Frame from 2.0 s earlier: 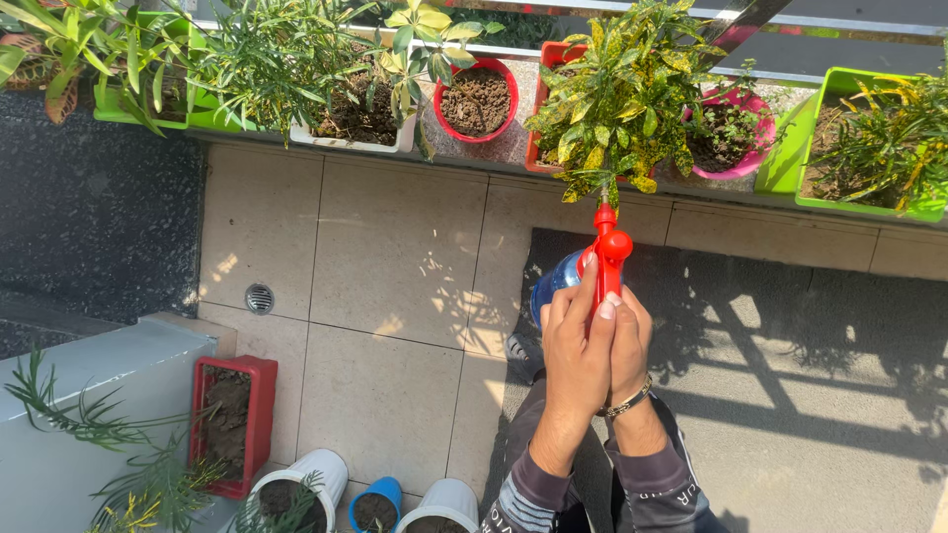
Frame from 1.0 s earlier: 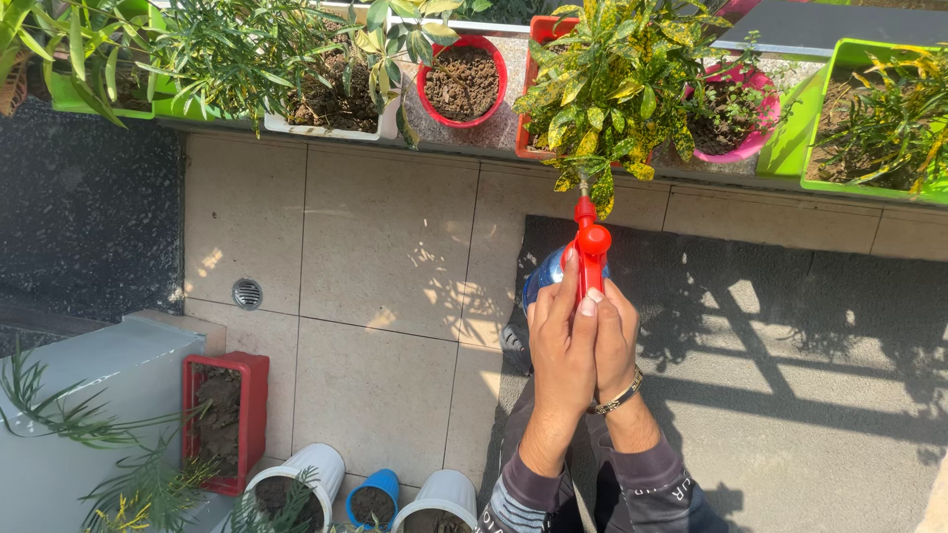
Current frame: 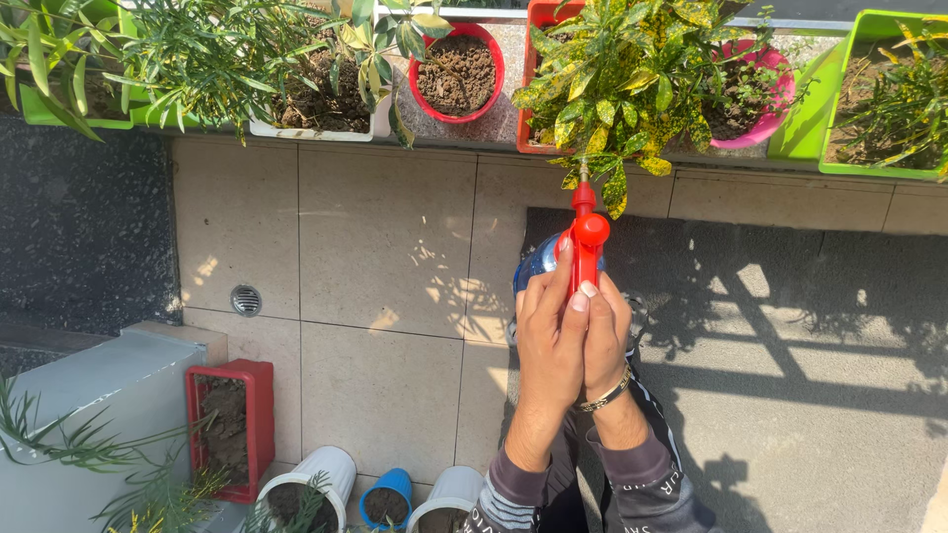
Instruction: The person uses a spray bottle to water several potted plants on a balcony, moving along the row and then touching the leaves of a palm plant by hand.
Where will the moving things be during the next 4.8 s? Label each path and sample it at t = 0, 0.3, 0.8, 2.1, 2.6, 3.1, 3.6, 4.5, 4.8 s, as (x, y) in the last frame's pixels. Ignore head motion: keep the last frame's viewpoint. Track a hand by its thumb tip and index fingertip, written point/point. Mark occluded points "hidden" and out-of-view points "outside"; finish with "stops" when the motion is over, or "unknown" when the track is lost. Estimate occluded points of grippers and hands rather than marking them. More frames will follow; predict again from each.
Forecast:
blue spray bottle with red pump head: (567, 255) (608, 250) (687, 220) (813, 173) (818, 159) (818, 158) (825, 95) (734, 164) (640, 157)
left hand: (582, 296)/(563, 245) (646, 292)/(619, 231) (738, 257)/(699, 201) (920, 195)/(841, 145) (925, 165)/(887, 134) (938, 168)/(901, 141) (911, 102)/(866, 80) (783, 208)/(739, 160) (672, 205)/(637, 152)
right hand: (592, 288)/(563, 267) (652, 275)/(615, 247) (732, 241)/(689, 240) (857, 177)/(821, 196) (853, 165)/(828, 185) (864, 166)/(834, 187) (858, 99)/(819, 123) (731, 185)/(716, 194) (644, 184)/(634, 200)

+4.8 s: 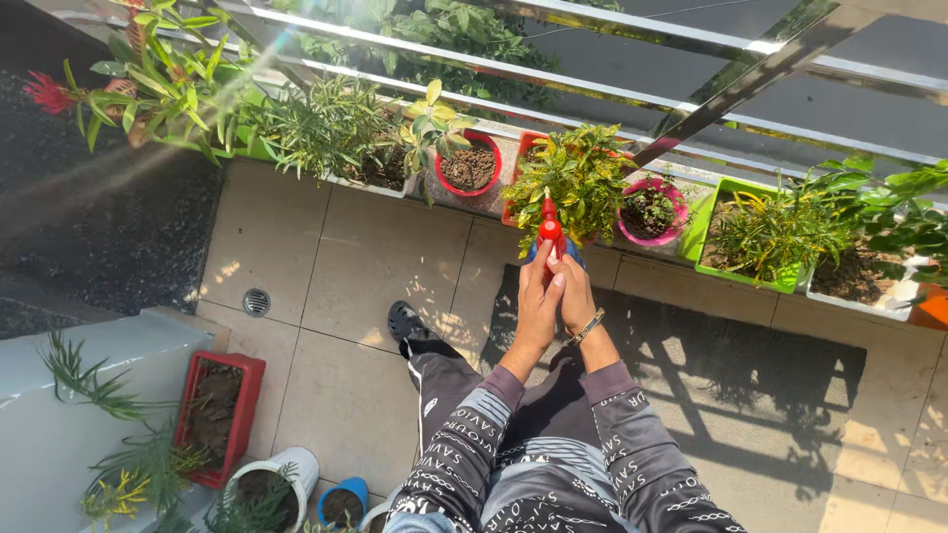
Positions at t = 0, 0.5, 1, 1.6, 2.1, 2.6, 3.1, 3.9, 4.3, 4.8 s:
blue spray bottle with red pump head: (551, 243) (425, 232) (425, 223) (436, 225) (417, 201) (425, 196) (429, 205) (421, 249) (428, 259) (430, 259)
left hand: (561, 277)/(547, 240) (438, 255)/(438, 221) (424, 250)/(424, 219) (433, 247)/(434, 221) (423, 216)/(419, 192) (430, 216)/(425, 191) (435, 222)/(432, 199) (426, 264)/(422, 240) (434, 278)/(425, 254) (440, 281)/(429, 252)
right hand: (556, 260)/(549, 270) (451, 236)/(443, 246) (437, 233)/(430, 238) (448, 242)/(441, 243) (435, 211)/(425, 219) (444, 212)/(439, 217) (447, 216)/(440, 221) (431, 270)/(431, 274) (433, 276)/(437, 283) (433, 276)/(438, 282)

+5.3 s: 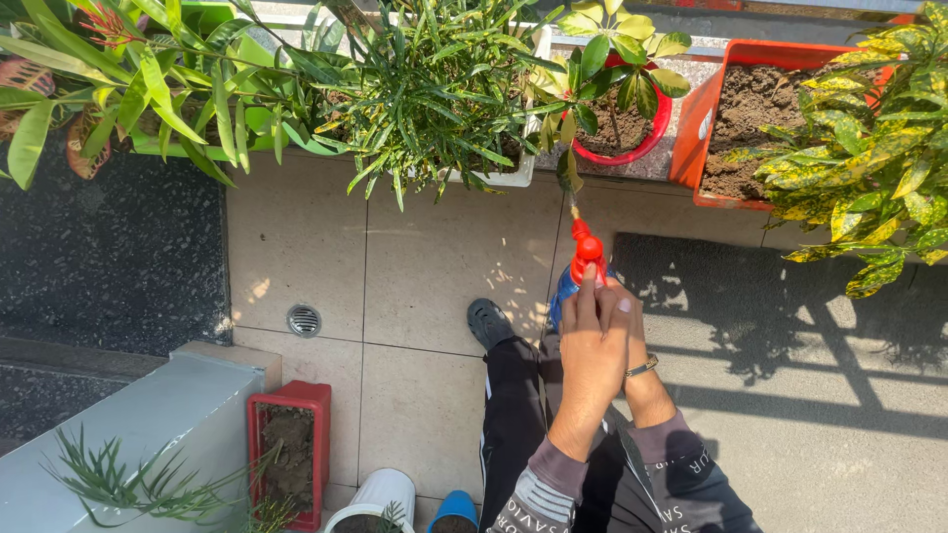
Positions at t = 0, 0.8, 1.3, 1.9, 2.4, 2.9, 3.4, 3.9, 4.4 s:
blue spray bottle with red pump head: (584, 272) (570, 260) (583, 259) (614, 237) (609, 256) (604, 267) (607, 271) (557, 271) (462, 230)
left hand: (625, 307)/(589, 267) (617, 311)/(580, 265) (626, 300)/(594, 258) (666, 270)/(632, 226) (657, 289)/(622, 246) (650, 298)/(615, 259) (668, 324)/(617, 272) (634, 317)/(565, 261) (449, 303)/(458, 276)
right hand: (592, 288)/(596, 294) (593, 276)/(589, 282) (596, 273)/(592, 288) (640, 239)/(628, 257) (632, 260)/(622, 275) (623, 269)/(612, 289) (627, 288)/(618, 309) (580, 269)/(577, 289) (535, 216)/(468, 249)

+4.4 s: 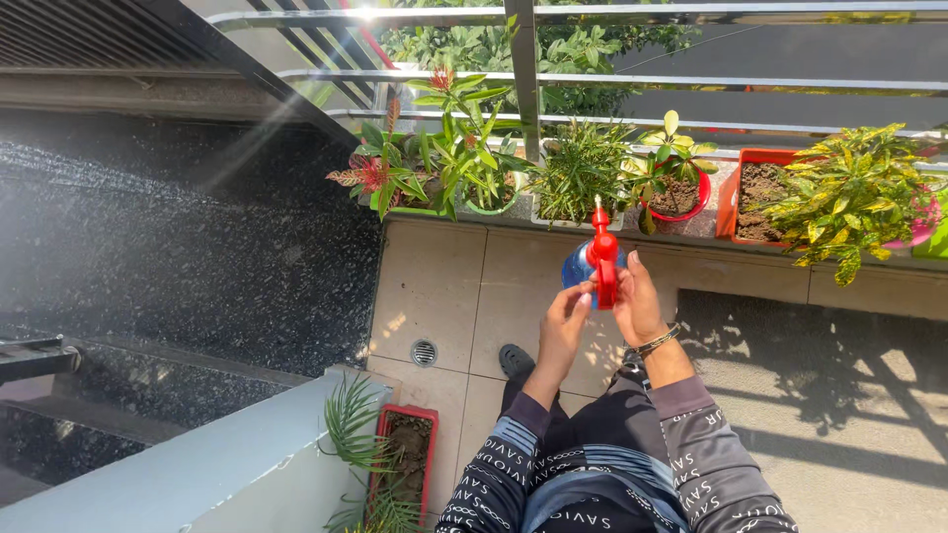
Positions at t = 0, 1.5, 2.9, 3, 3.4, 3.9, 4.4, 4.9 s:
blue spray bottle with red pump head: (594, 262) (569, 294) (583, 273) (576, 275) (577, 270) (583, 273) stops
left hand: (585, 301)/(586, 291) (546, 274)/(568, 297) (560, 260)/(577, 285) (555, 260)/(570, 285) (563, 263)/(576, 291) (562, 266)/(581, 289) (555, 269)/(580, 294) (554, 272)/(584, 289)
right hand: (638, 254)/(595, 273) (546, 253)/(548, 245) (568, 233)/(558, 213) (564, 250)/(553, 234) (573, 248)/(565, 228) (580, 250)/(568, 231) (584, 258)/(573, 242) (589, 260)/(579, 244)

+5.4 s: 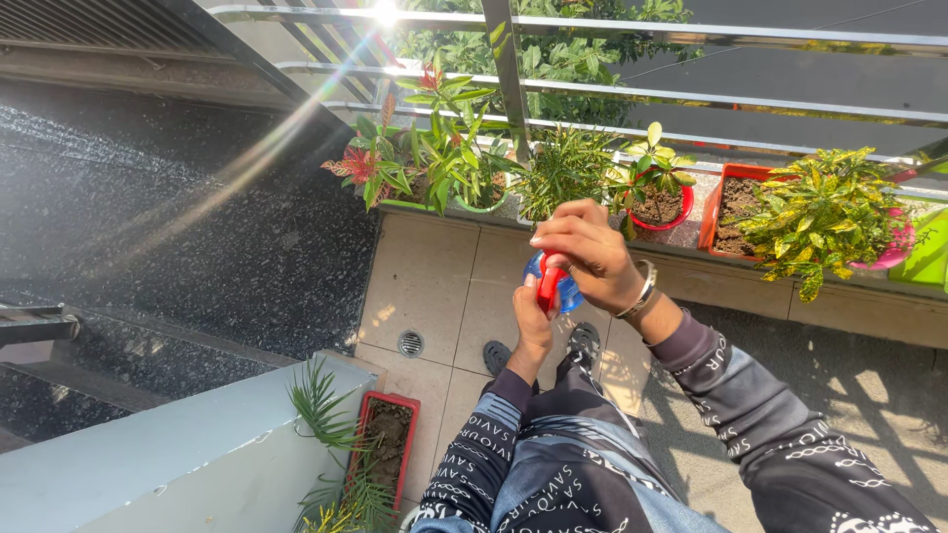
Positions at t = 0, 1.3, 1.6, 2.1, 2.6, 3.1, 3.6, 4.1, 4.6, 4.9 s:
blue spray bottle with red pump head: (552, 283) (546, 286) (552, 283) (563, 284) (563, 284) (566, 287) (575, 270) (567, 283) (570, 277) (566, 270)
left hand: (525, 275)/(555, 298) (558, 318)/(561, 313) (562, 321)/(555, 304) (584, 329)/(572, 291) (585, 328)/(572, 291) (589, 329)/(575, 292) (593, 320)/(578, 282) (586, 327)/(573, 288) (583, 330)/(570, 294) (582, 330)/(564, 291)
right hand: (550, 262)/(544, 245) (552, 305)/(560, 304) (567, 280)/(566, 282) (584, 268)/(573, 279) (582, 271)/(572, 281) (586, 272)/(576, 282) (589, 256)/(580, 268) (587, 267)/(576, 279) stops

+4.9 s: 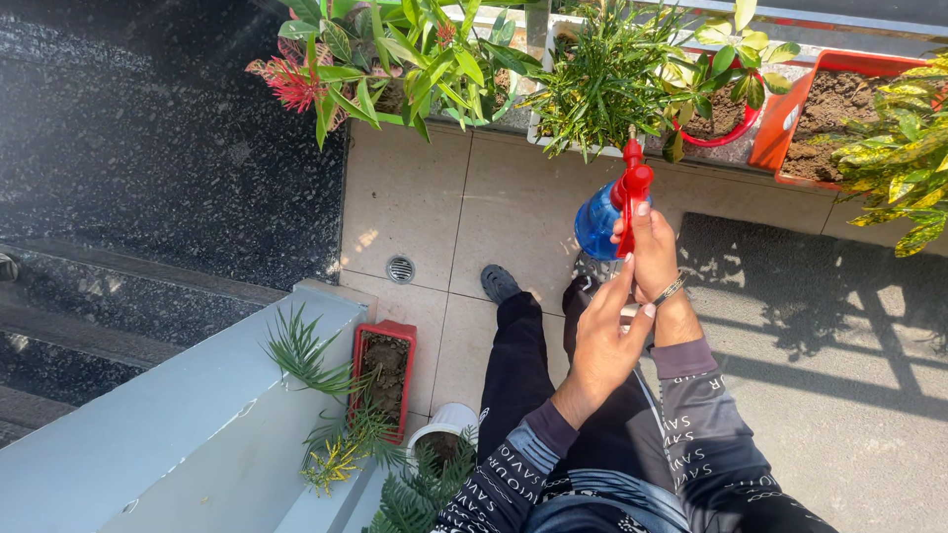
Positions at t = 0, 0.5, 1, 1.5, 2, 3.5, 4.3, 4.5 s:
blue spray bottle with red pump head: (612, 212) (609, 212) (608, 215) (621, 232) (624, 221) (619, 246) (626, 223) (628, 216)
left hand: (651, 306)/(628, 253) (647, 304)/(626, 254) (654, 306)/(625, 257) (670, 316)/(641, 267) (671, 313)/(641, 263) (663, 324)/(636, 279) (673, 312)/(645, 269) (681, 305)/(651, 262)
right hand: (644, 205)/(623, 217) (641, 208)/(621, 221) (633, 212)/(613, 222) (647, 226)/(628, 234) (648, 208)/(633, 220) (641, 236)/(626, 244) (650, 213)/(633, 223) (654, 199)/(636, 211)

